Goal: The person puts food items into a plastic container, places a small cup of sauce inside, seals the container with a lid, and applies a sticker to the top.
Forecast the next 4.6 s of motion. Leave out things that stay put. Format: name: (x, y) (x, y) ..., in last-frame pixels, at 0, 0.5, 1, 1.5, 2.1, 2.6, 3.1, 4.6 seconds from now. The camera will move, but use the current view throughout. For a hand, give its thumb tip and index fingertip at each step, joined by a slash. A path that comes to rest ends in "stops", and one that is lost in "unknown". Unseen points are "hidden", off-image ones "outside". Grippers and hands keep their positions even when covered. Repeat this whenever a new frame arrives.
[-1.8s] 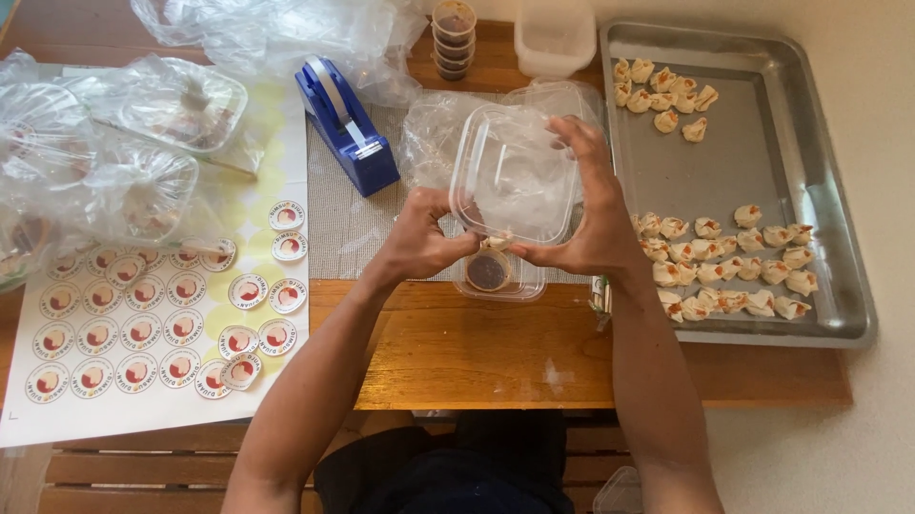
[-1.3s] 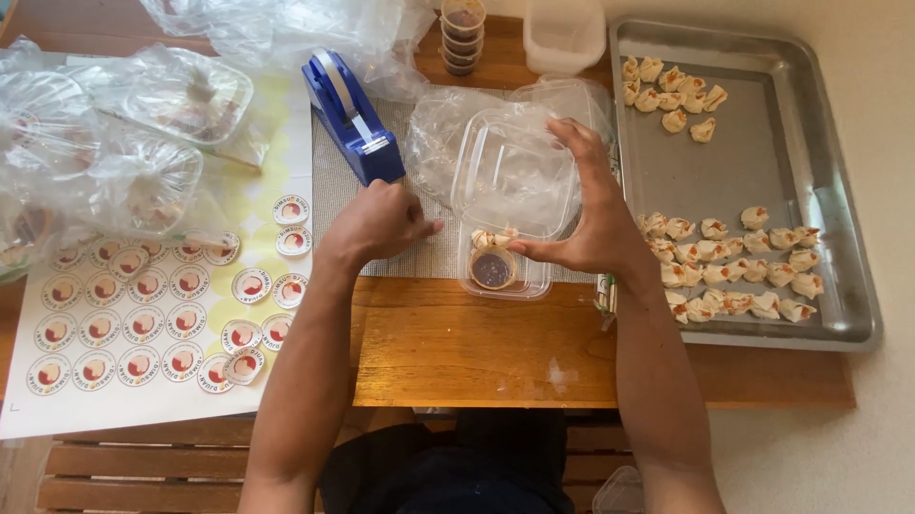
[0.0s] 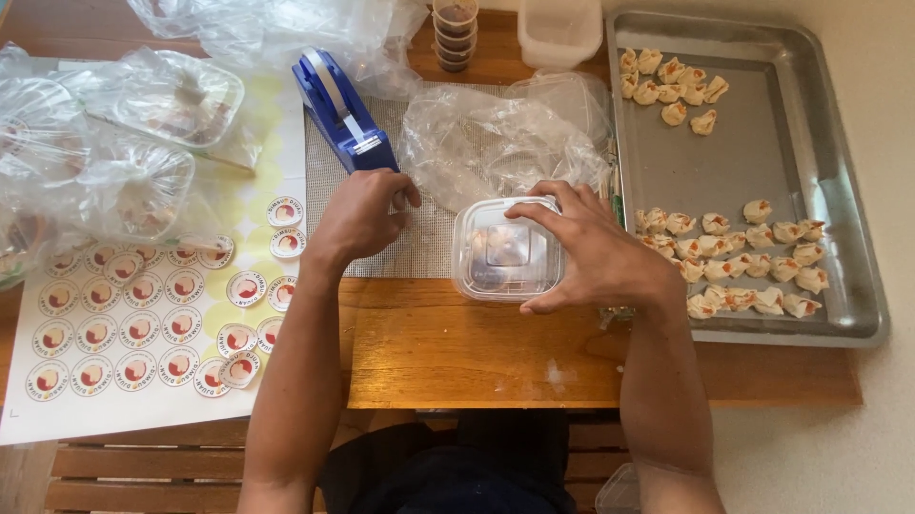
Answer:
clear square plastic lid: (508, 246) (505, 248) (496, 247) (492, 253) (491, 252) (491, 254) (494, 256) (504, 266)
left hand: (406, 221)/(417, 208) (463, 221)/(456, 225) (457, 209)/(453, 211) (458, 215)/(460, 198) (456, 315)/(472, 200) (456, 314)/(462, 211) (456, 323)/(458, 225) (520, 323)/(500, 209)
right hand: (527, 319)/(508, 215) (522, 314)/(505, 214) (515, 317)/(504, 203) (509, 306)/(497, 205) (537, 296)/(517, 202) (532, 306)/(518, 207) (539, 305)/(516, 200) (512, 316)/(498, 203)

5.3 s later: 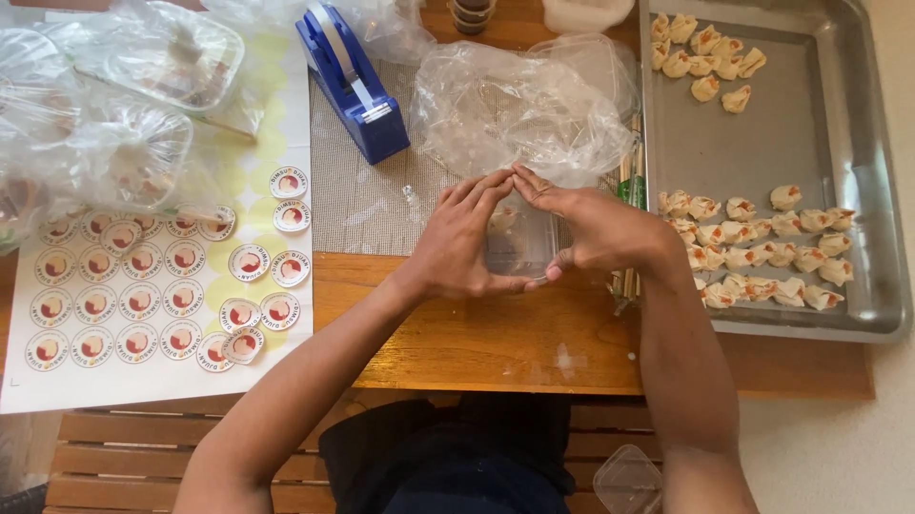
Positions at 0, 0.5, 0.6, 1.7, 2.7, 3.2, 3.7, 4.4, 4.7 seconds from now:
clear square plastic lid: (519, 237) (521, 234) (517, 234) (498, 235) (498, 235) (498, 235) (510, 244) stops
clear plastic container with dumplings and sauce cup: (519, 243) (521, 239) (517, 238) (497, 238) (497, 238) (497, 238) (510, 247) stops
strip of clear tape: hidden hidden hidden (358, 69) (394, 115) (442, 126) (507, 175) (502, 180) (497, 184)
left hand: (536, 294)/(514, 183) (536, 299)/(513, 182) (535, 282)/(514, 184) (384, 126)/(365, 106) (362, 123)/(364, 107) (408, 137)/(382, 106) (509, 241)/(495, 184) stops
right hand: (539, 282)/(508, 176) (540, 287)/(510, 175) (540, 288)/(509, 178) (359, 74)/(364, 92) (397, 135)/(405, 141) (449, 136)/(444, 143) (517, 180)/(506, 178) (506, 189)/(501, 176) (498, 197)/(497, 176)

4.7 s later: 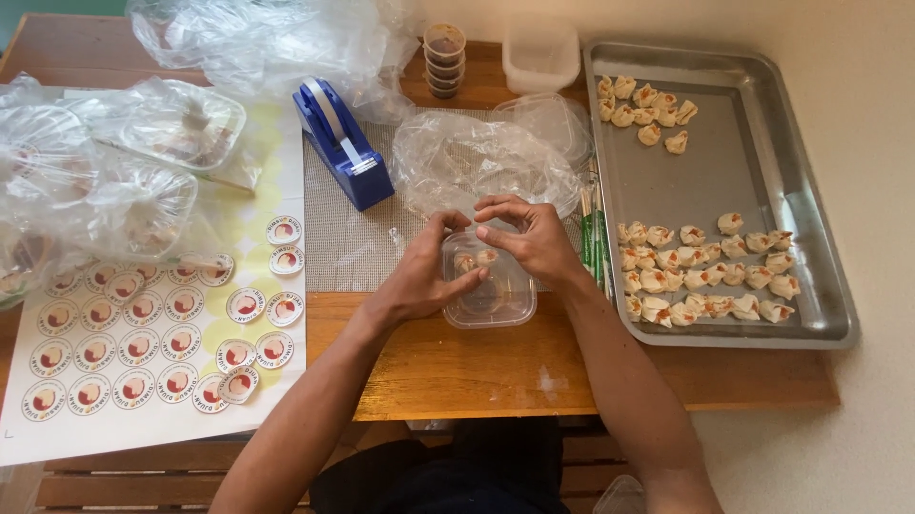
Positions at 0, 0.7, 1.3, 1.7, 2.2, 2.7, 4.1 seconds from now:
strip of clear tape: (473, 224) (480, 233) (476, 239) (475, 242) (473, 247) (480, 247) hidden
left hand: (482, 276)/(470, 223) (483, 281)/(460, 226) (484, 284)/(483, 227) (483, 289)/(481, 240) (485, 293)/(481, 243) (488, 292)/(488, 245) (467, 256)/(429, 201)
right hand: (475, 236)/(473, 217) (489, 234)/(488, 175) (484, 248)/(495, 174) (487, 253)/(482, 181) (484, 257)/(477, 253) (486, 254)/(497, 255) (497, 208)/(486, 244)

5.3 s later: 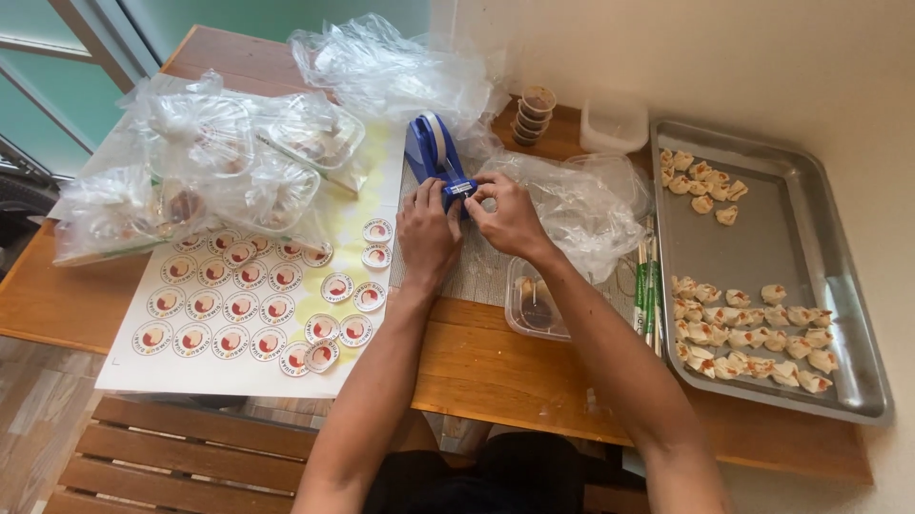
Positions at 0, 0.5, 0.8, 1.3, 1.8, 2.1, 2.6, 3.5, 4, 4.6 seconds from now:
strip of clear tape: (467, 194) (485, 194) (553, 214) (566, 260) (565, 249) (554, 251) (551, 253) (545, 262) stops
left hand: (458, 202)/(441, 183) (457, 199)/(441, 181) (506, 228)/(492, 216) (538, 284)/(533, 244) (540, 288)/(546, 250) (540, 284)/(545, 257) (540, 289)/(546, 260) (541, 297)/(542, 265) (540, 301)/(533, 253) (541, 297)/(532, 248)
right hand: (467, 202)/(471, 210) (486, 205)/(490, 210) (555, 228)/(555, 208) (569, 274)/(571, 209) (574, 252)/(564, 241) (559, 254)/(552, 246) (554, 258)/(550, 246) (542, 266)/(547, 245) (553, 272)/(583, 218) (547, 276)/(537, 262)

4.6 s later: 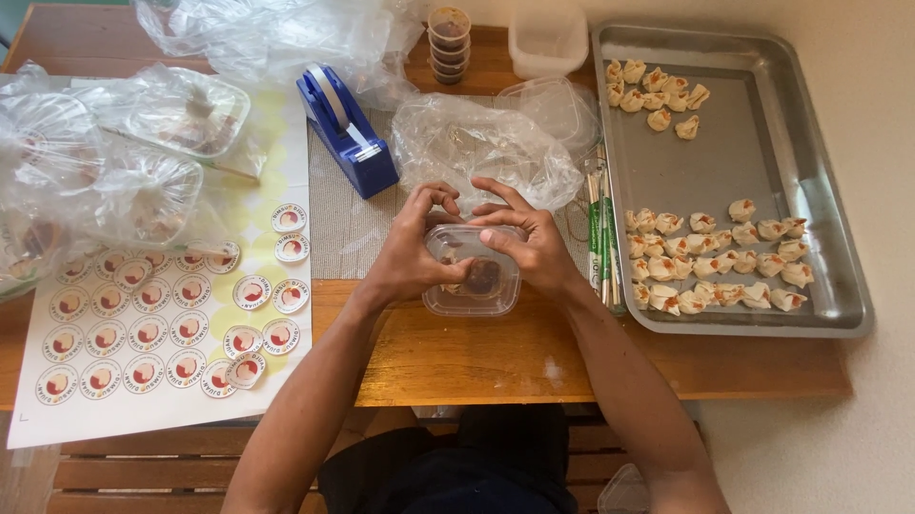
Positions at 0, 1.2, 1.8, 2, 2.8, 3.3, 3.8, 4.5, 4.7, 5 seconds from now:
clear square plastic lid: (470, 270) (473, 267) (455, 288) (455, 288) (455, 288) (455, 288) (455, 288) (472, 249) stops
clear plastic container with dumplings and sauce cup: (470, 274) (474, 271) (458, 291) (458, 291) (458, 291) (458, 291) (458, 291) (472, 254) stops
strip of clear tape: hidden hidden hidden hidden (371, 141) (393, 160) (424, 163) (502, 212) (495, 219) (495, 219)
left hand: (476, 265)/(457, 211) (450, 212)/(421, 183) (391, 186)/(353, 147) (398, 183)/(355, 148) (384, 160)/(365, 152) (380, 161)/(365, 152) (380, 164)/(348, 137) (469, 219)/(458, 203) (468, 217)/(456, 191) (468, 214)/(455, 187)
right hand: (479, 240)/(466, 227) (481, 224)/(477, 235) (500, 344)/(468, 309) (396, 287)/(407, 289) (370, 140)/(373, 149) (390, 174)/(396, 176) (429, 172)/(425, 171) (506, 224)/(506, 170) (500, 234)/(502, 168) (497, 229)/(503, 163)

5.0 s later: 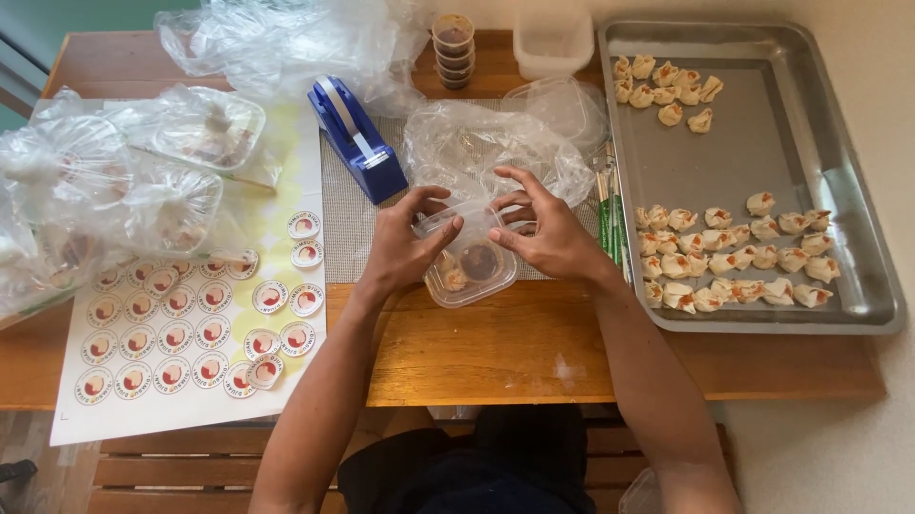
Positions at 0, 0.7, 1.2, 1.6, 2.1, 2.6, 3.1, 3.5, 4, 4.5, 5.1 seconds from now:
clear square plastic lid: (466, 253) (478, 228) (490, 227) (503, 225) (480, 273) (458, 254) (464, 259) stops
clear plastic container with dumplings and sauce cup: (466, 257) (478, 236) (490, 234) (504, 231) (481, 275) (459, 256) (465, 262) stops
strip of clear tape: (492, 226) hidden hidden hidden hidden (494, 197) (471, 210) (468, 216) (467, 220) stops
left hand: (465, 221)/(452, 195) (423, 235)/(450, 178) (471, 263)/(456, 182) (485, 270)/(447, 173) (464, 260)/(459, 192) (462, 240)/(461, 208) (469, 247)/(469, 218) (471, 250)/(469, 221) (471, 256)/(468, 222) (471, 253)/(467, 219) (467, 253)/(443, 206)
right hand: (494, 236)/(499, 169) (507, 206)/(520, 146) (521, 204)/(521, 151) (528, 202)/(542, 140) (490, 265)/(486, 169) (503, 199)/(485, 192) (476, 216)/(467, 204) (469, 221)/(463, 208) (464, 230)/(460, 197) (472, 232)/(481, 172) (472, 232)/(458, 219)

